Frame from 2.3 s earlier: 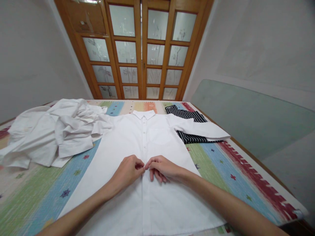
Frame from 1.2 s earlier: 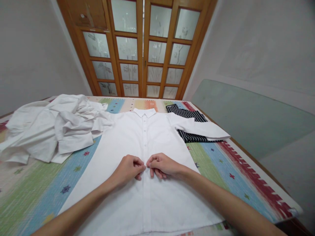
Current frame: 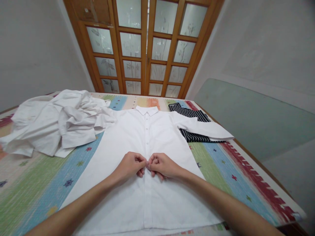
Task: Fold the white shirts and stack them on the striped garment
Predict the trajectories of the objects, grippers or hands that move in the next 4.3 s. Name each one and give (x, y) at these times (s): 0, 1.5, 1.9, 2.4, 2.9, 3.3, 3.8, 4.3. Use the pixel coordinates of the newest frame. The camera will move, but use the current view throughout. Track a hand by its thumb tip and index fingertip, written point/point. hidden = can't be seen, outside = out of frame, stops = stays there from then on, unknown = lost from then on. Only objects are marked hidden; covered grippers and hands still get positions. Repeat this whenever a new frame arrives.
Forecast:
left hand: (148, 163)/(148, 167) (143, 171)/(145, 171) (143, 167)/(148, 166) (142, 170)/(148, 158) (127, 190)/(134, 167) (104, 187)/(110, 164) (131, 162)/(132, 152) (152, 140)/(151, 133)
right hand: (147, 167)/(150, 166) (148, 171)/(146, 165) (144, 214)/(145, 195) outside/(144, 223) (147, 232)/(147, 226) outside/(147, 232) (148, 213)/(154, 208) (183, 137)/(182, 130)

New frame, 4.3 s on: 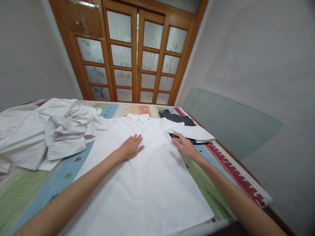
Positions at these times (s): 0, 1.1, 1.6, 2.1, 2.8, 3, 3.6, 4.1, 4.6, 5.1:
left hand: (144, 146)/(143, 139) (129, 154)/(125, 142) (96, 158)/(94, 158) (86, 158)/(84, 163) (113, 221)/(125, 178) outside/(125, 187) (113, 219)/(127, 186) (130, 145)/(130, 135) (132, 132)/(133, 129) (108, 128)/(106, 126)
right hand: (172, 141)/(171, 135) (195, 128)/(207, 123) unknown

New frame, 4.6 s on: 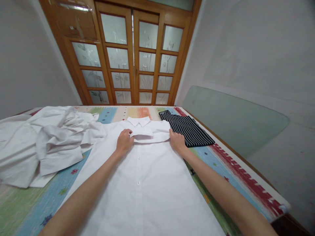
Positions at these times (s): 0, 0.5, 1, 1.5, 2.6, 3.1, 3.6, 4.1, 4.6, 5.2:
white button-up shirt: (139, 177) (140, 178) (141, 177) (142, 175) (142, 174) (141, 174) (142, 174) (143, 173) (142, 172) (140, 170)
left hand: (131, 137)/(132, 134) (106, 134)/(104, 133) (108, 135)/(98, 129) (125, 139)/(127, 132) (130, 144)/(130, 136) (128, 142)/(130, 139) (126, 140)/(126, 142) (124, 137)/(124, 140) (123, 130)/(124, 129) (126, 127)/(123, 132)
right hand: (173, 135)/(170, 132) (165, 138)/(164, 138) (170, 137)/(167, 135) (167, 124)/(169, 125) (167, 121)/(163, 121) (164, 122)/(164, 125) (167, 121)/(168, 123) (170, 121)/(170, 124) (172, 125)/(171, 126) (166, 119)/(168, 120)

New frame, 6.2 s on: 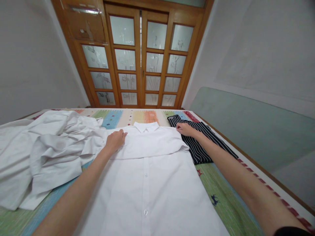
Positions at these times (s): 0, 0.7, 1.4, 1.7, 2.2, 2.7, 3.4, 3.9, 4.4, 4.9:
white button-up shirt: (146, 190) (146, 192) (146, 192) (153, 190) (153, 190) (153, 189) (155, 191) (155, 189) (155, 190) (158, 188)
left hand: (125, 133)/(122, 136) (125, 136)/(123, 135) (138, 149)/(138, 148) (140, 151)/(139, 148) (139, 152)/(140, 148) stops
right hand: (178, 129)/(176, 130) (177, 130)/(174, 127) (187, 142)/(182, 140) (191, 138)/(186, 135) (188, 147)/(186, 143) (187, 143)/(185, 142) (189, 144)/(186, 142) (188, 154)/(188, 148) (186, 135)/(186, 137) (177, 129)/(178, 127)

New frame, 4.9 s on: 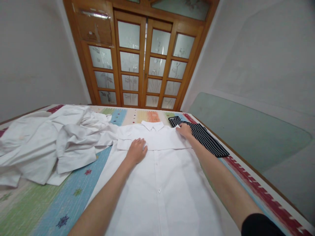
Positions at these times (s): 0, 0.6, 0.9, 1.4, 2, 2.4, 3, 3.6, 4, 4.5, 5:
right hand: (177, 128)/(179, 127) (177, 125)/(176, 127) (177, 128)/(180, 129) (176, 125)/(181, 127) (178, 125)/(181, 127) (179, 128)/(179, 127) (178, 129)/(178, 124) (176, 131)/(179, 127) (178, 132)/(182, 128) (179, 124)/(182, 125) (179, 133)/(179, 134)

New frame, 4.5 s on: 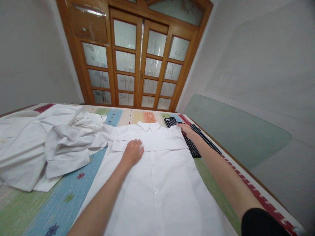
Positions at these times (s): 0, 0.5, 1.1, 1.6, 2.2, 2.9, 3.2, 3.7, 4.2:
white button-up shirt: (155, 181) (154, 181) (153, 181) (152, 180) (148, 177) (149, 175) (149, 175) (150, 173) (150, 173)
left hand: (142, 148)/(143, 144) (142, 147)/(143, 144) (141, 147)/(142, 144) (141, 148)/(142, 144) (161, 129)/(161, 129) (175, 125)/(173, 128) (175, 125)/(173, 126) (176, 127)/(178, 127) (176, 130)/(181, 129)
right hand: (175, 125)/(178, 126) (175, 134)/(175, 135) (173, 133)/(175, 140) (176, 134)/(178, 138) (174, 135)/(177, 139) (177, 134)/(178, 138) (178, 135)/(179, 137) (179, 134)/(180, 136) (180, 135)/(181, 135)

